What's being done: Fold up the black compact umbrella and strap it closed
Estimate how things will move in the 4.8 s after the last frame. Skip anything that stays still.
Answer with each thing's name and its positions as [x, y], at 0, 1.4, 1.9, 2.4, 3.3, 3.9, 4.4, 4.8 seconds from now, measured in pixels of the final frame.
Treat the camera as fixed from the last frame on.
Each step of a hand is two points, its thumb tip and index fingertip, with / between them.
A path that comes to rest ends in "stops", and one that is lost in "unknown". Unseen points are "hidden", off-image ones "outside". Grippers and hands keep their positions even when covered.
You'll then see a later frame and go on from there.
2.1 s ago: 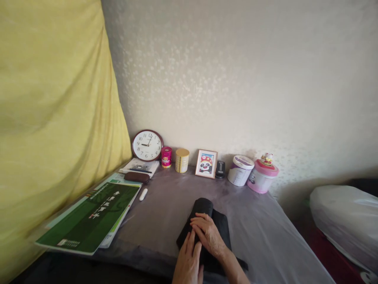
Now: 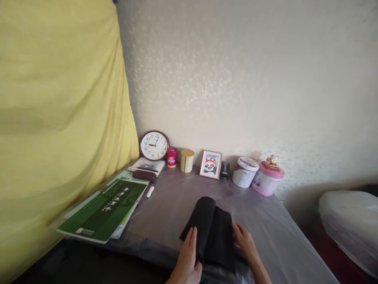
left hand: [192, 265]/[194, 230] [192, 265]/[190, 240] [197, 262]/[200, 231] [197, 263]/[200, 230] [192, 264]/[196, 228] [190, 257]/[191, 224] [189, 259]/[191, 225] [189, 262]/[194, 227]
right hand: [233, 223]/[230, 225] [200, 207]/[202, 202] [195, 217]/[191, 217] [201, 207]/[196, 207] [214, 213]/[212, 206] [231, 220]/[227, 223] [231, 222]/[230, 227] [227, 212]/[225, 220]

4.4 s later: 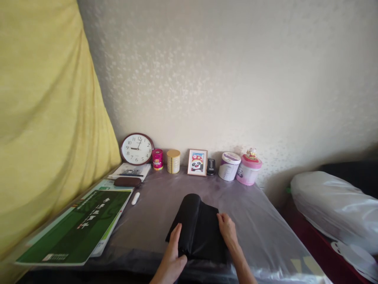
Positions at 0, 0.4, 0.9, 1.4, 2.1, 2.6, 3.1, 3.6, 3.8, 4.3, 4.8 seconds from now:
left hand: [179, 259]/[180, 225] [179, 261]/[183, 226] [182, 265]/[184, 228] [181, 263]/[180, 236] [182, 263]/[187, 229] [179, 263]/[186, 228] [179, 262]/[184, 226] [175, 254]/[177, 222] [175, 251]/[176, 221] [177, 259]/[179, 224] [178, 263]/[182, 226]
right hand: [218, 214]/[217, 220] [213, 205]/[212, 213] [197, 196]/[197, 197] [187, 200]/[189, 197] [183, 215]/[179, 216] [188, 201]/[184, 201] [198, 210]/[195, 203] [213, 221]/[211, 217] [217, 215]/[214, 214] [209, 210]/[208, 217] [202, 199]/[200, 204]

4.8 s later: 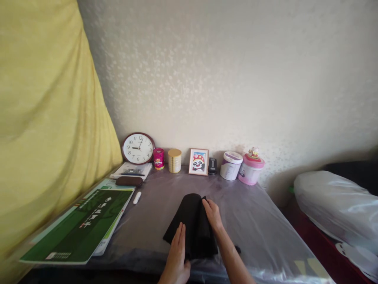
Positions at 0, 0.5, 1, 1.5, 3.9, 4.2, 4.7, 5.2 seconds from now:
left hand: [180, 263]/[184, 226] [182, 265]/[183, 233] [181, 260]/[187, 237] [176, 255]/[186, 231] [181, 264]/[181, 229] [182, 264]/[182, 229] [184, 266]/[183, 229] [185, 265]/[184, 230]
right hand: [204, 199]/[201, 204] [190, 200]/[192, 198] [184, 206]/[181, 207] [184, 218]/[179, 218] [212, 224]/[207, 219] [222, 216]/[217, 216] [207, 213]/[206, 215] [193, 211]/[193, 204]

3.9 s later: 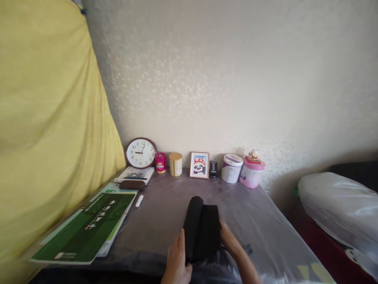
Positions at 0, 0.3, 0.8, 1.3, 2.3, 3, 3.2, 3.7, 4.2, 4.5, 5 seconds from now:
left hand: [180, 266]/[181, 231] [182, 266]/[182, 231] [183, 267]/[183, 231] [184, 267]/[184, 232] [182, 265]/[190, 231] [181, 270]/[188, 231] [181, 268]/[188, 230] [181, 265]/[188, 229] [180, 268]/[186, 230] [181, 271]/[186, 231] [180, 265]/[182, 237]
right hand: [211, 226]/[206, 221] [221, 218]/[216, 218] [205, 215]/[205, 217] [192, 213]/[193, 206] [187, 218]/[183, 220] [189, 214]/[185, 215] [194, 206]/[191, 203] [215, 217]/[215, 217] [202, 213]/[202, 209] [193, 211]/[196, 205] [187, 213]/[187, 210]

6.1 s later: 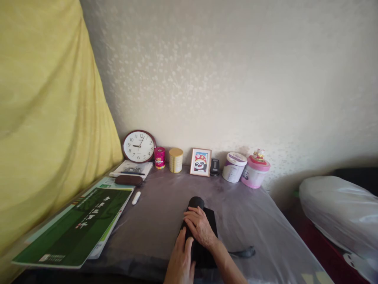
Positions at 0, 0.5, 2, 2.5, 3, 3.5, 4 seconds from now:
left hand: [186, 262]/[192, 239] [187, 262]/[188, 231] [178, 267]/[178, 231] [176, 265]/[174, 235] [180, 258]/[184, 225] [178, 259]/[181, 230] [179, 259]/[179, 229]
right hand: [188, 218]/[183, 220] [201, 195]/[198, 195] [188, 215]/[191, 208] [183, 215]/[182, 219] [183, 214]/[181, 218] [181, 225]/[176, 225] [189, 199]/[186, 198]

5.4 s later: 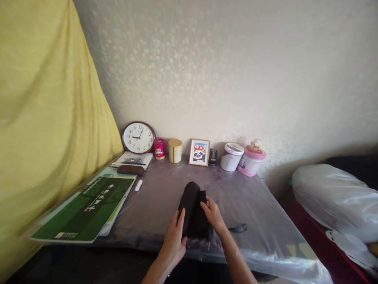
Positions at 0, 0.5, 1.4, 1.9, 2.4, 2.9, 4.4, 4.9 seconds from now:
left hand: [181, 236]/[183, 209] [180, 236]/[181, 209] [180, 235]/[179, 207] [180, 233]/[178, 213] [180, 232]/[177, 215] [180, 233]/[177, 216] [180, 232]/[178, 213] [179, 230]/[176, 206]
right hand: [202, 202]/[203, 197] [188, 197]/[191, 191] [182, 200]/[179, 201] [181, 202]/[177, 203] [192, 182]/[190, 181] [202, 196]/[203, 193] [186, 196]/[190, 189] [184, 196]/[185, 189]

